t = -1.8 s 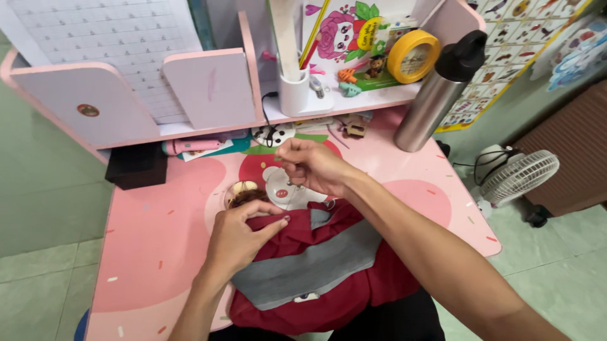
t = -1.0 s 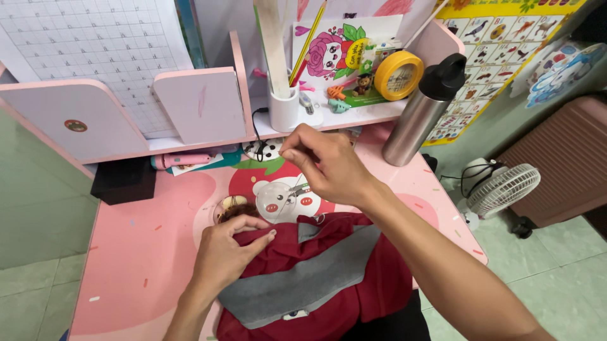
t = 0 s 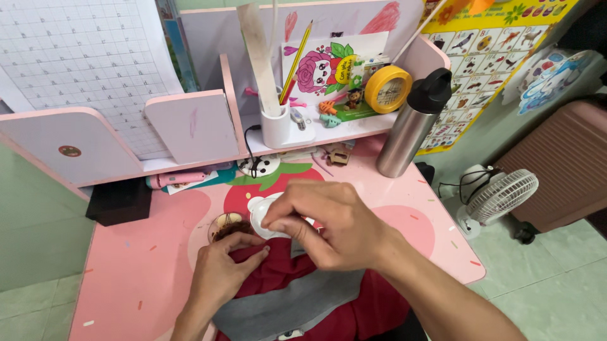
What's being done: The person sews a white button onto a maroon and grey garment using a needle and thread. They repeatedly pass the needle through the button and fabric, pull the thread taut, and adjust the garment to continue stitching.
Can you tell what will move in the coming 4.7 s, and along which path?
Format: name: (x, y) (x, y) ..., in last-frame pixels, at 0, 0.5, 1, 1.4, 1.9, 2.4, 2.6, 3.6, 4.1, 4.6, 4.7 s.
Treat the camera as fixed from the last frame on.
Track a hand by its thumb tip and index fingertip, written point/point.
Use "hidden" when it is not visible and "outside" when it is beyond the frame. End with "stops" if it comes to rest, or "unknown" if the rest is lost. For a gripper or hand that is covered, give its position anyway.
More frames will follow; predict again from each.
maroon and grey garment: (308, 298) (308, 287) (309, 289) (311, 284) (313, 291) (310, 294) (310, 294) (303, 301) (302, 302) (296, 305) (296, 305)
sewing needle with thread: (264, 226) (303, 171) (329, 186) (331, 179) (348, 154) (355, 133) (345, 123) (270, 245) (271, 244) (271, 249) (272, 255)
left hand: (266, 253)/(259, 241) (263, 253)/(256, 245) (263, 253)/(255, 245) (263, 253)/(256, 244) (264, 253)/(256, 245) (263, 257)/(259, 248) (264, 257)/(259, 250) (265, 265)/(259, 250) (263, 260)/(257, 252) (257, 263)/(251, 257) (253, 268)/(250, 262)
right hand: (280, 222)/(276, 222) (315, 171)/(315, 170) (334, 186)/(336, 183) (338, 182)/(341, 179) (356, 154)/(359, 154) (364, 127)/(369, 130) (358, 117)/(361, 121) (274, 244)/(280, 250) (274, 242)/(277, 248) (275, 248)/(277, 253) (278, 253)/(280, 257)

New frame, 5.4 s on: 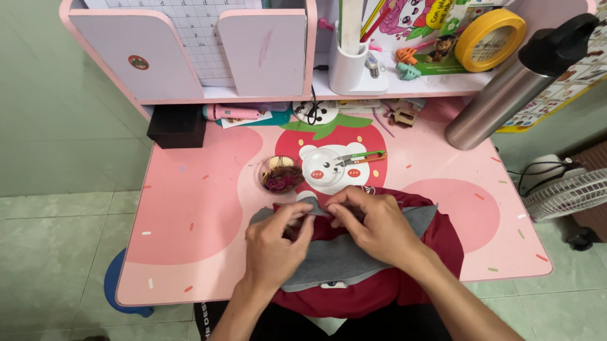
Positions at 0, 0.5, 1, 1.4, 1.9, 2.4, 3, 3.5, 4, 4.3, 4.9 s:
sewing needle with thread: (323, 209) (322, 210) (323, 210) (324, 209) (327, 205) (330, 203) (334, 205) stops
left hand: (310, 219)/(306, 208) (310, 214)/(308, 207) (310, 214)/(309, 205) (309, 213)/(310, 202) (321, 211)/(314, 194) (328, 210)/(323, 200) (327, 214)/(333, 204) (330, 219)/(334, 205) (330, 217)/(334, 203) (330, 215)/(332, 201) (326, 220)/(325, 193)

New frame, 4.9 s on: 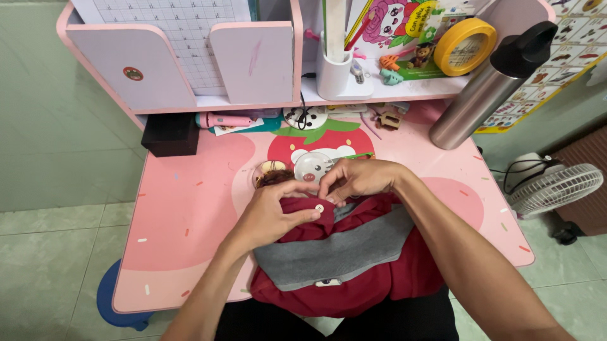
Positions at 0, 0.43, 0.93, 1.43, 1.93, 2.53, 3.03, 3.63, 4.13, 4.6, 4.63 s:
left hand: (315, 217)/(314, 192) (314, 212)/(314, 206) (316, 219)/(316, 205) (318, 216)/(317, 202) (318, 214)/(317, 201) (317, 212)/(316, 200) (317, 212)/(317, 201) (315, 212)/(315, 200) (315, 212)/(315, 200) (311, 216)/(307, 199) (311, 215)/(308, 200)

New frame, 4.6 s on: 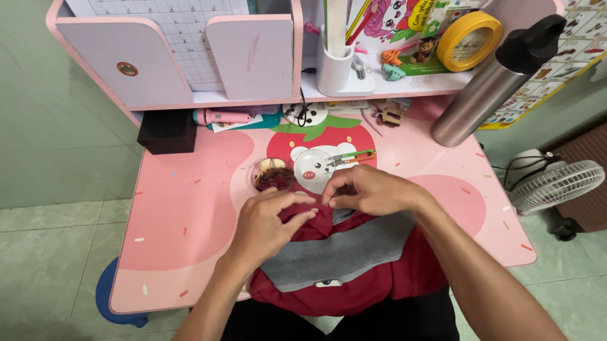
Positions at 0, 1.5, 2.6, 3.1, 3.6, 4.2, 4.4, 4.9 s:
left hand: (312, 215)/(309, 199) (306, 217)/(308, 217) (314, 215)/(317, 204) stops

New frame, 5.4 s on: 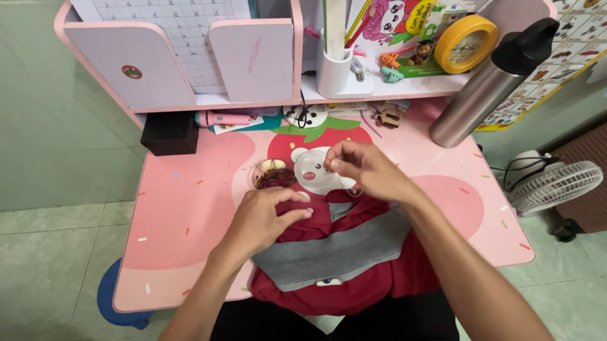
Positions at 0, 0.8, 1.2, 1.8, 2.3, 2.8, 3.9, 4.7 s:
sewing needle with thread: (327, 167) (417, 88) (436, 69) (426, 75) (421, 78) (319, 212) (314, 204) (312, 199)
left hand: (308, 215)/(302, 201) (295, 225)/(301, 220) (292, 227)/(299, 221) (292, 227)/(298, 223) (293, 223)/(297, 221) (296, 227)/(305, 219) (303, 215)/(298, 211) (306, 212)/(312, 202)
right hand: (327, 166)/(324, 167) (427, 85)/(423, 88) (445, 64)/(444, 65) (444, 70)/(442, 68) (430, 80)/(427, 76) (327, 212)/(324, 205) (323, 202)/(320, 199) (319, 202)/(317, 203)

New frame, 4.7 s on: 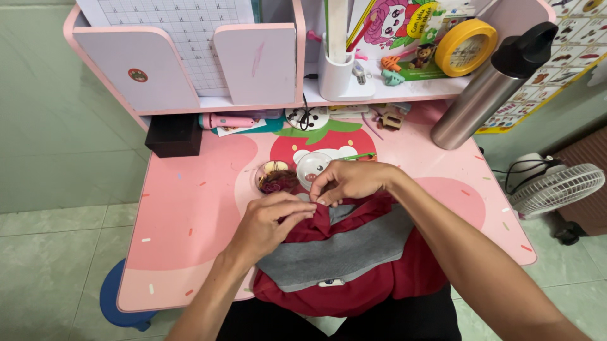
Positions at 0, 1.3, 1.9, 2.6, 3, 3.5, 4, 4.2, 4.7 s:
sewing needle with thread: (314, 202) (318, 202) (313, 202) (306, 201) (312, 185) (430, 131) (389, 195) (352, 205) (378, 216)
left hand: (308, 215)/(313, 205) (317, 217)/(315, 204) (314, 214)/(311, 203) (309, 211)/(304, 198) stops
right hand: (321, 205)/(319, 206) (319, 210)/(317, 211) (322, 196)/(309, 188) (312, 207)/(312, 201) (341, 167)/(335, 171) (440, 127)/(435, 134) (418, 193)/(395, 193) (392, 207)/(364, 190) (407, 200)/(392, 197)

